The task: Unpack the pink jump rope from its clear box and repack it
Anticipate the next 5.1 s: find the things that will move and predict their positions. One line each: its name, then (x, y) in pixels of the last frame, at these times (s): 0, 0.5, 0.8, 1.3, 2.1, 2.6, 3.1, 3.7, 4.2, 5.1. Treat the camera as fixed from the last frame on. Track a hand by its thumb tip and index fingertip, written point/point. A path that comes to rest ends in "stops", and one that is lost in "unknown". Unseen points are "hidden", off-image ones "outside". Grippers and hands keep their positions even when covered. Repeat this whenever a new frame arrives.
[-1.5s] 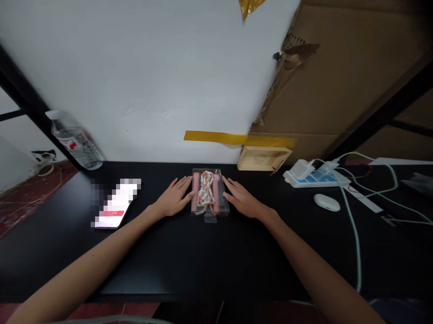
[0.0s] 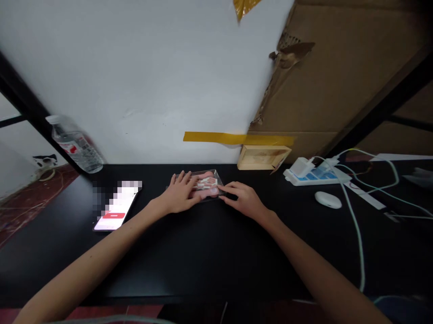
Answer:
pink jump rope: (202, 186) (202, 187) (203, 189) (203, 191) (202, 189) (203, 190) (204, 191) (209, 191) (215, 188) (219, 192)
left hand: (201, 194)/(198, 176) (205, 201)/(203, 177) (206, 201)/(203, 179) (208, 204)/(203, 180) (205, 204)/(203, 179) (205, 205)/(203, 179) (206, 206)/(204, 181) (206, 207)/(205, 181) (201, 202)/(201, 177) (204, 206)/(204, 180)
right hand: (221, 196)/(215, 187) (220, 199)/(217, 179) (218, 205)/(217, 183) (220, 209)/(218, 184) (223, 195)/(217, 184) (221, 194)/(215, 187) (219, 195)/(212, 189) (227, 192)/(223, 192) (238, 189)/(234, 179) (232, 205)/(225, 182)

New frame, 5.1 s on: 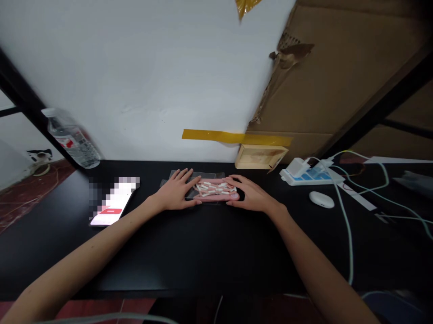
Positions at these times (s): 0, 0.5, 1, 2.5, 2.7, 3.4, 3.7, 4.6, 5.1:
clear plastic box: (194, 186) (194, 187) (195, 187) (200, 168) stops
pink jump rope: (216, 190) (221, 190) (227, 190) (206, 195) (210, 194) (211, 194) (211, 195) (209, 198) (210, 198)
left hand: (201, 203)/(202, 178) (202, 203)/(202, 178) (201, 203)/(203, 177) (188, 174)/(188, 166) (204, 200)/(207, 181) (204, 203)/(202, 183) (203, 205)/(202, 184) (206, 208)/(203, 185) (206, 207)/(204, 185)
right hand: (229, 203)/(222, 181) (231, 200)/(222, 183) (234, 200)/(230, 177) (210, 207)/(204, 186) (214, 207)/(210, 182) (219, 211)/(218, 175) (220, 212)/(217, 178) (212, 213)/(212, 181) (212, 212)/(213, 182)

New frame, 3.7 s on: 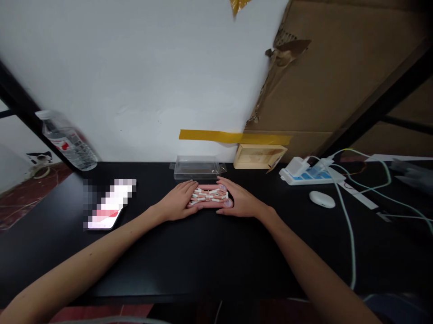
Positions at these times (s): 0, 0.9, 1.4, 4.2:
left hand: (201, 206)/(200, 185) (204, 209)/(201, 186) (204, 209)/(201, 186) (207, 202)/(218, 198)

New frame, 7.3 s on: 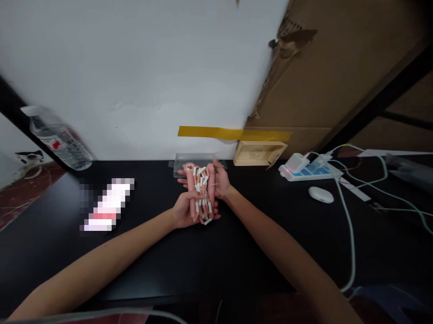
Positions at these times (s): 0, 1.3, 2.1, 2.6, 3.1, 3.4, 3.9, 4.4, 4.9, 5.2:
clear plastic box: (196, 164) (196, 164) (196, 164) (188, 173) (188, 173) (186, 176) (187, 181) (194, 187) stops
pink jump rope: (201, 192) (209, 197) (210, 196) (221, 197) (222, 196) (229, 194) (227, 191) (227, 187) (224, 189) (222, 189)
left hand: (204, 198)/(215, 198) (204, 201)/(205, 185) (203, 192)/(203, 177) (186, 172)/(183, 167) (188, 181)/(184, 167) (186, 177)/(180, 169) (186, 185)/(188, 168) (192, 192)/(194, 173) (200, 192)/(197, 174) (200, 191)/(197, 173)

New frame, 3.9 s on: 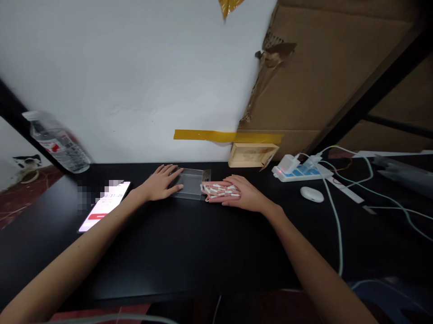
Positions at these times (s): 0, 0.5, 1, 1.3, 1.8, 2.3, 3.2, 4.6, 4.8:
clear plastic box: (183, 183) (190, 188) (192, 188) (191, 188) (190, 188) (190, 188) hidden (191, 188) (193, 189)
pink jump rope: (221, 192) (222, 188) (219, 190) (217, 190) (217, 190) (211, 188) stops
left hand: (182, 186)/(184, 170) (187, 193)/(190, 175) (195, 193)/(192, 175) stops
right hand: (223, 205)/(221, 182) (222, 199)/(225, 178) (229, 188)/(223, 181) (229, 184)/(221, 180) (235, 201)/(231, 174) (225, 196)/(222, 174) (226, 202)/(223, 176) (218, 193)/(217, 172) (218, 191)/(217, 173)

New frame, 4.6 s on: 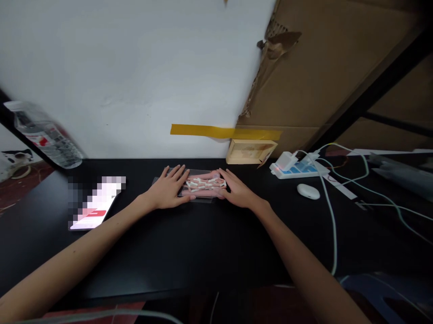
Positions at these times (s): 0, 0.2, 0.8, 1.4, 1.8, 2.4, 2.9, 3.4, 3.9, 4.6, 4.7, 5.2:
pink jump rope: (204, 185) (207, 188) (202, 187) (200, 187) (200, 190) (199, 192) (198, 190) (192, 184) stops
left hand: (195, 197)/(192, 171) (198, 199)/(193, 172) (192, 199)/(191, 172) (193, 199)/(190, 172) (197, 201)/(193, 175) (201, 205)/(195, 176) (199, 202)/(194, 175) (194, 195)/(188, 170) stops
right hand: (215, 190)/(215, 168) (215, 188)/(214, 169) (220, 198)/(214, 173) (220, 196)/(216, 175) (214, 199)/(210, 177) (215, 200)/(211, 181) (220, 188)/(215, 180) (218, 196)/(214, 179) (222, 180)/(217, 171) (214, 195)/(207, 181) (213, 194)/(207, 181) (214, 189)/(212, 181)

